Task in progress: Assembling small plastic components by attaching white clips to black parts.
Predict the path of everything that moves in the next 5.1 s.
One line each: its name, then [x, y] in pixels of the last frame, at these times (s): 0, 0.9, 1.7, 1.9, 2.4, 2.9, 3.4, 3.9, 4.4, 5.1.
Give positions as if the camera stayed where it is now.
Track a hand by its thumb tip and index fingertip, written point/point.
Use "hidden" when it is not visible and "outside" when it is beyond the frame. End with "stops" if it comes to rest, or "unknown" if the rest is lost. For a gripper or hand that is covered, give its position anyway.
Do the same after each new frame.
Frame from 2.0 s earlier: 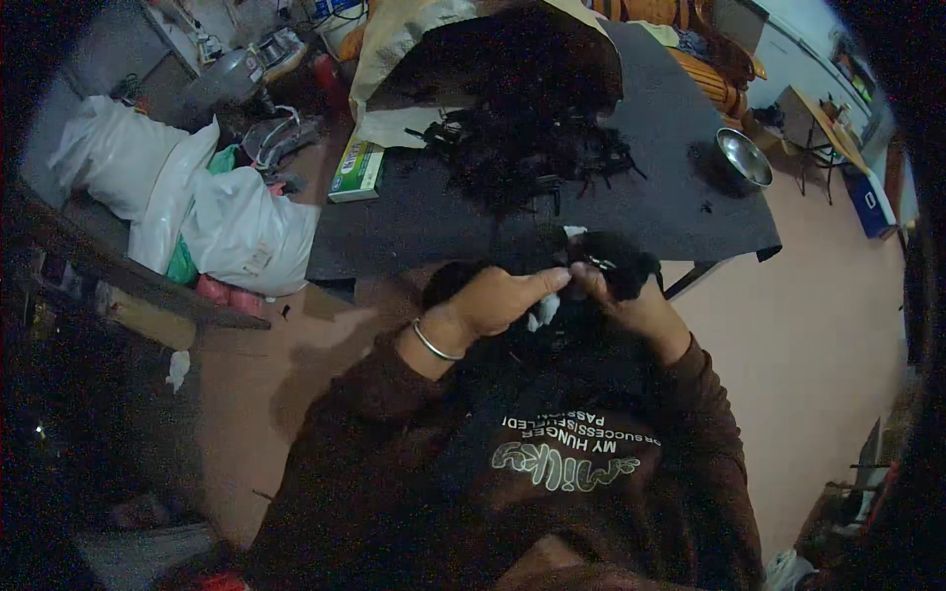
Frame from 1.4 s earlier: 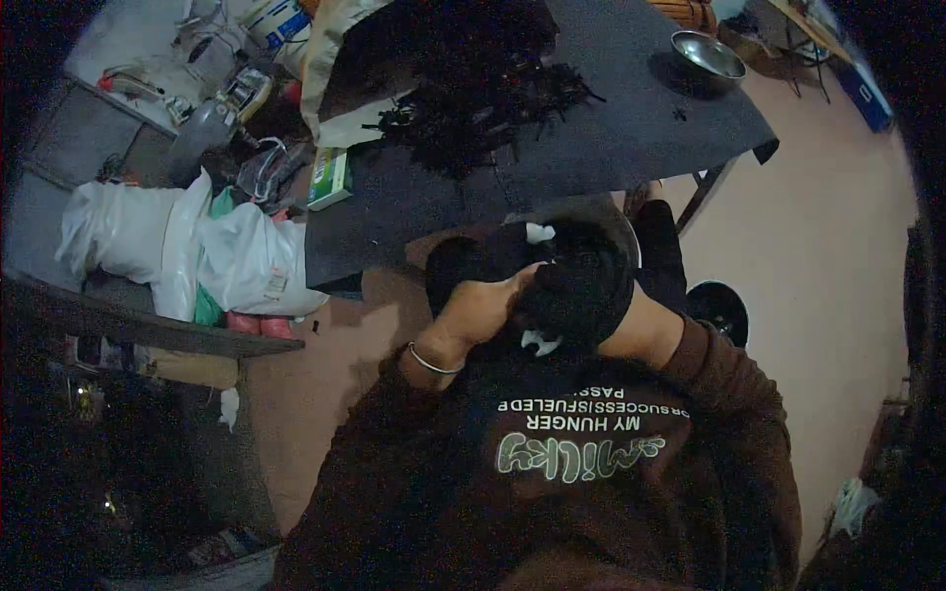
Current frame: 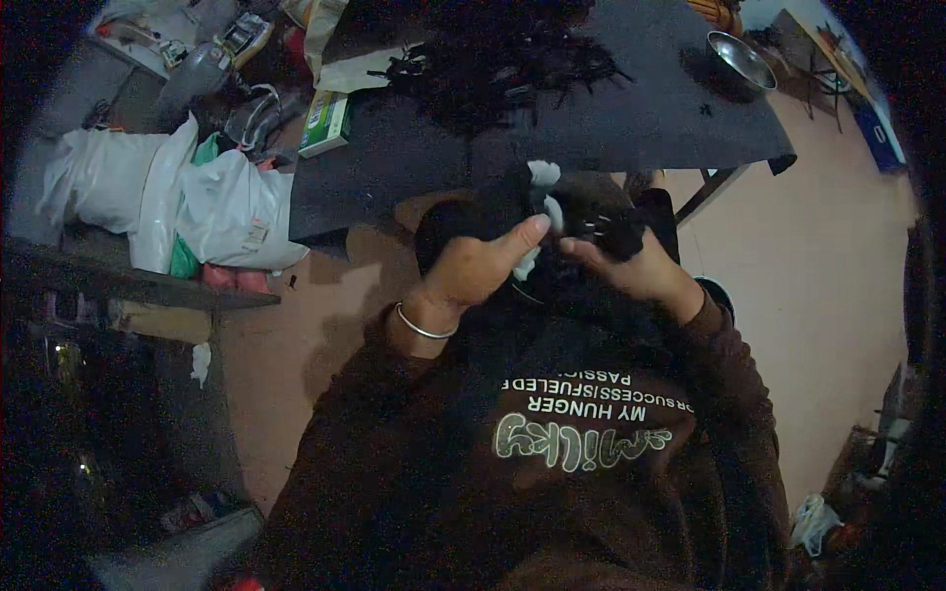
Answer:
small metal cutting pliers: [594, 228] [568, 216] [564, 215] [567, 211] [586, 208] [577, 203] [572, 208] [581, 220] [555, 221] hidden
small black plastic part: hidden [548, 234] [544, 222] [545, 225] [539, 226] [537, 218] [540, 222] [543, 224] [532, 221] hidden
left hand: [540, 227]/[541, 198] [539, 238]/[549, 218] [534, 236]/[543, 223] [526, 231]/[542, 213] [527, 236]/[538, 224] [531, 242]/[540, 217] [540, 242]/[541, 211] [534, 233]/[538, 205] [528, 228]/[537, 203] [549, 248]/[548, 222]
right hand: [572, 242]/[567, 215] [560, 226]/[560, 232] [557, 225]/[566, 250] [561, 224]/[568, 249] [557, 242]/[554, 213] [554, 224]/[554, 213] [550, 223]/[548, 218] [562, 238]/[557, 221] [547, 233]/[560, 255] [567, 215]/[572, 226]

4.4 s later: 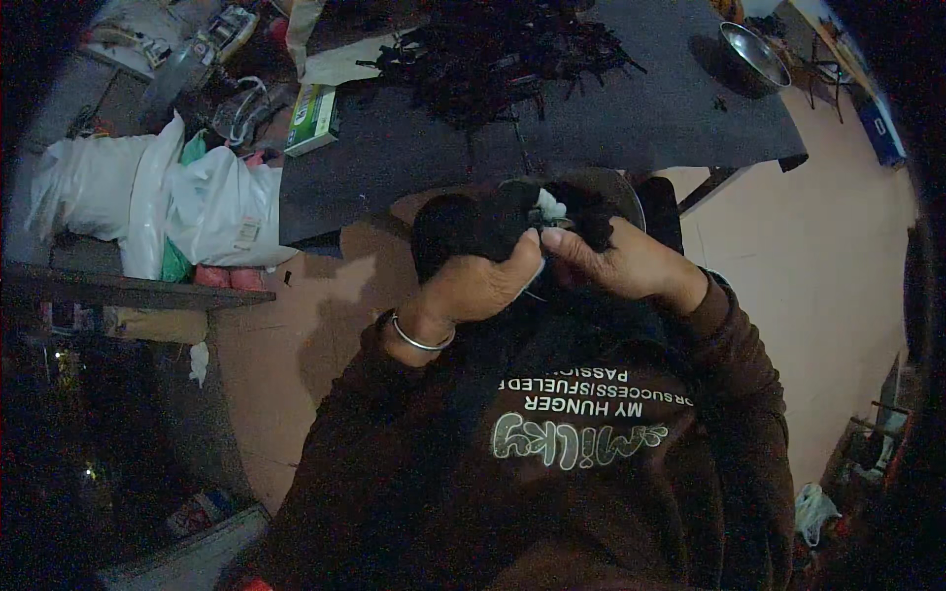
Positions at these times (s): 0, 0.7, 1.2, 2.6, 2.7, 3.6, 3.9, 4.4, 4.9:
small metal cutting pliers: [562, 223] hidden hidden hidden hidden hidden hidden hidden [627, 135]
left hand: [534, 234]/[543, 206] [554, 250]/[552, 221] [462, 204]/[454, 181] [521, 163]/[535, 108] [527, 161]/[542, 106] [572, 115]/[547, 67] [490, 150]/[466, 120] [457, 146]/[423, 99] [510, 141]/[502, 131]
right hand: [554, 238]/[566, 258] [573, 216]/[578, 226] [518, 215]/[503, 196] [565, 262]/[550, 246] [562, 266]/[548, 252] [559, 187]/[529, 148] [564, 219]/[529, 191] [564, 98]/[550, 52] [616, 159]/[603, 144]

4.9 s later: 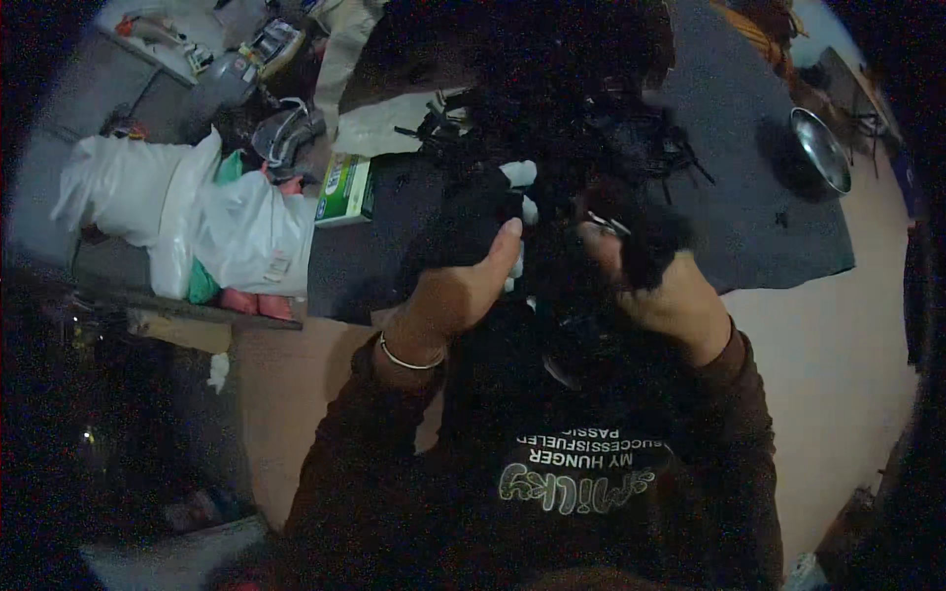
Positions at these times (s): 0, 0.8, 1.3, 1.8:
small metal cutting pliers: [608, 225] [584, 232] [597, 258] [605, 278]
small black plastic part: hidden hidden [524, 224] [534, 292]
left hand: [511, 224]/[506, 213] [534, 265]/[544, 230] [519, 240]/[528, 221] [521, 306]/[532, 272]
right hand: [594, 247]/[587, 232] [549, 253]/[549, 281] [565, 279]/[557, 262] [554, 314]/[557, 292]

